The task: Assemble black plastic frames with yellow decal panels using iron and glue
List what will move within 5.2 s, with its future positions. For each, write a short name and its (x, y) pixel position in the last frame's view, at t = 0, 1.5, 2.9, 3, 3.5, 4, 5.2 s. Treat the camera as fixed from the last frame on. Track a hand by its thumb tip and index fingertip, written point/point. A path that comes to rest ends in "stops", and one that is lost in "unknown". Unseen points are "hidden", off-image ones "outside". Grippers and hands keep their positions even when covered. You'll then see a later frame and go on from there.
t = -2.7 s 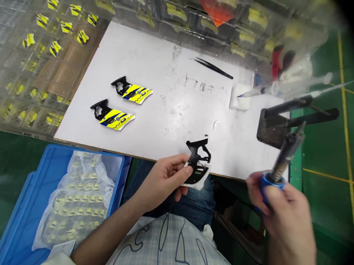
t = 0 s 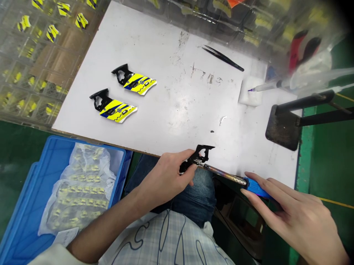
black plastic frame with white-backed decal panel: (197, 158) (195, 155) (209, 172) (209, 172) (206, 173) (209, 176) (211, 183)
blue-handled soldering iron: (247, 184) (296, 171) (313, 160) stops
left hand: (195, 165)/(194, 174) (203, 168)/(207, 167) (213, 180)/(216, 190) (215, 183)/(219, 185) (222, 183)/(215, 180) (229, 185)/(217, 179) (214, 190)/(213, 191)
right hand: (247, 189)/(249, 175) (281, 178)/(283, 176) (219, 177)/(216, 183) (222, 177)/(218, 184) (225, 179)/(221, 186) (226, 181)/(220, 189) (224, 182)/(221, 186)

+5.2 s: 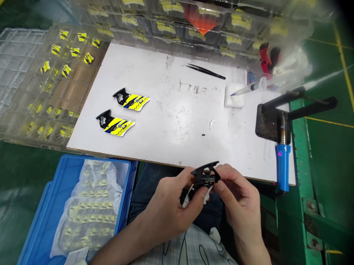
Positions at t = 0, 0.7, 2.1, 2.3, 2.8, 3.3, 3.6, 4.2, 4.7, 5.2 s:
black plastic frame with white-backed decal panel: (202, 181) (200, 184) (201, 189) (202, 185) (210, 170) (167, 165) (190, 168) (186, 177) stops
clear glue syringe: (262, 84) (262, 84) (262, 84) (262, 84) (262, 84) (262, 84) (266, 83) (295, 69) (234, 136) (237, 138)
left hand: (204, 187)/(205, 189) (207, 190)/(202, 205) (215, 194)/(203, 205) (208, 193)/(193, 207) (199, 190)/(196, 188) (165, 160)/(156, 161) (186, 155)/(185, 155) (183, 163)/(185, 154) (182, 162)/(188, 151) (182, 161)/(189, 152)
right hand: (214, 179)/(211, 183) (215, 179)/(214, 188) (216, 184)/(215, 195) (210, 184)/(213, 193) (221, 169)/(219, 176) (276, 136)/(272, 137) (250, 89)/(260, 87) (280, 67)/(275, 75) (234, 138)/(240, 136) (295, 127)/(246, 144)

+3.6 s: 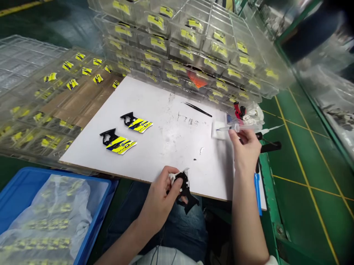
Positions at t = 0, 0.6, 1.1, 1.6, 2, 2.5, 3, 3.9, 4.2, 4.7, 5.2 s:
black plastic frame with white-backed decal panel: (184, 190) (178, 200) stops
clear glue syringe: (239, 128) (252, 126) (219, 165) (221, 166) (220, 168) (215, 172) stops
left hand: (181, 177)/(180, 177) (177, 185)/(179, 176) stops
right hand: (229, 130)/(235, 129) (245, 123)/(243, 126) (220, 166)/(224, 164) (256, 163)/(228, 171) (259, 162)/(230, 178) (249, 167)/(224, 183) (248, 167)/(222, 183) (243, 163)/(223, 182) stops

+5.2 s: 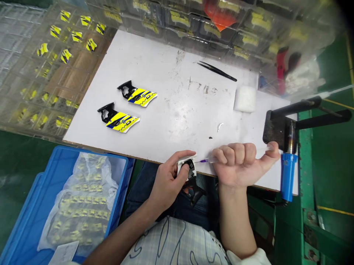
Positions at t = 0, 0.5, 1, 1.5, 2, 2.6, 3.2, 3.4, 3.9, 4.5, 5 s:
clear glue syringe: (239, 155) (239, 155) (322, 139) (291, 92) (291, 95) stops
small curved white plastic piece: (220, 126) (220, 126) (220, 126) (220, 126) (219, 126) (220, 140) (216, 143) (213, 142) (210, 150) (213, 151) (209, 148)
right hand: (289, 142)/(248, 165) (297, 145)/(247, 165) outside/(312, 149) outside/(274, 95) (221, 127)/(218, 121) (228, 140)/(222, 141) (219, 142)/(219, 140) (216, 142)/(212, 141) (214, 150)/(210, 151) (214, 153)/(217, 150) (214, 151)/(210, 150)

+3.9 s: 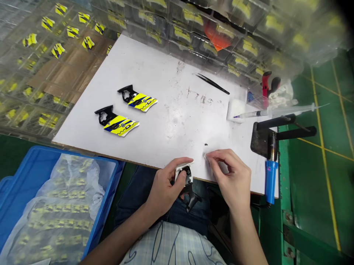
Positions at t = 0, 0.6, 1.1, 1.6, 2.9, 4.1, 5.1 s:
black plastic frame with white-backed decal panel: (187, 187) (188, 187) (187, 188) (187, 187) (188, 186) (190, 194) (190, 198)
small curved white plastic piece: (206, 156) (209, 157) (205, 154) (208, 157) (195, 167) (195, 168) (198, 173)
left hand: (185, 171)/(192, 162) (185, 171)/(192, 162) (185, 171)/(192, 162) (185, 170)/(192, 162) (186, 173)/(192, 164) (187, 180)/(197, 168) (188, 182)/(199, 174)
right hand: (210, 156)/(206, 157) (209, 159)/(212, 156) (209, 157)/(206, 156) (215, 158)/(210, 159) (196, 166)/(198, 166) (195, 168)/(200, 170) (198, 175)/(202, 174)

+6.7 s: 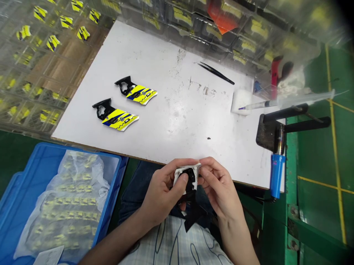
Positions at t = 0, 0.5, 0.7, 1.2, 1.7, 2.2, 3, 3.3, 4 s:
black plastic frame with white-backed decal panel: (189, 194) (190, 199) (190, 201) (190, 201) (192, 200) (193, 203) (195, 202) (196, 203) (196, 205)
small curved white plastic piece: (198, 166) (200, 170) (200, 172) (199, 171) (202, 170) (204, 174) (206, 170) (207, 171) (207, 174)
left hand: (191, 173)/(200, 165) (189, 177)/(202, 169) (190, 179)/(203, 172) (188, 179)/(201, 171) (191, 178)/(203, 167) (191, 181)/(207, 172) (193, 179)/(206, 168) (195, 181)/(209, 169) (193, 184)/(211, 172)
right hand: (200, 167)/(198, 167) (200, 172)/(202, 170) (200, 173)/(201, 172) (198, 172)/(202, 175) (202, 172)/(204, 172) (203, 174)/(205, 176) (210, 171)/(207, 166) (209, 175)/(206, 174) (204, 174)/(204, 177)

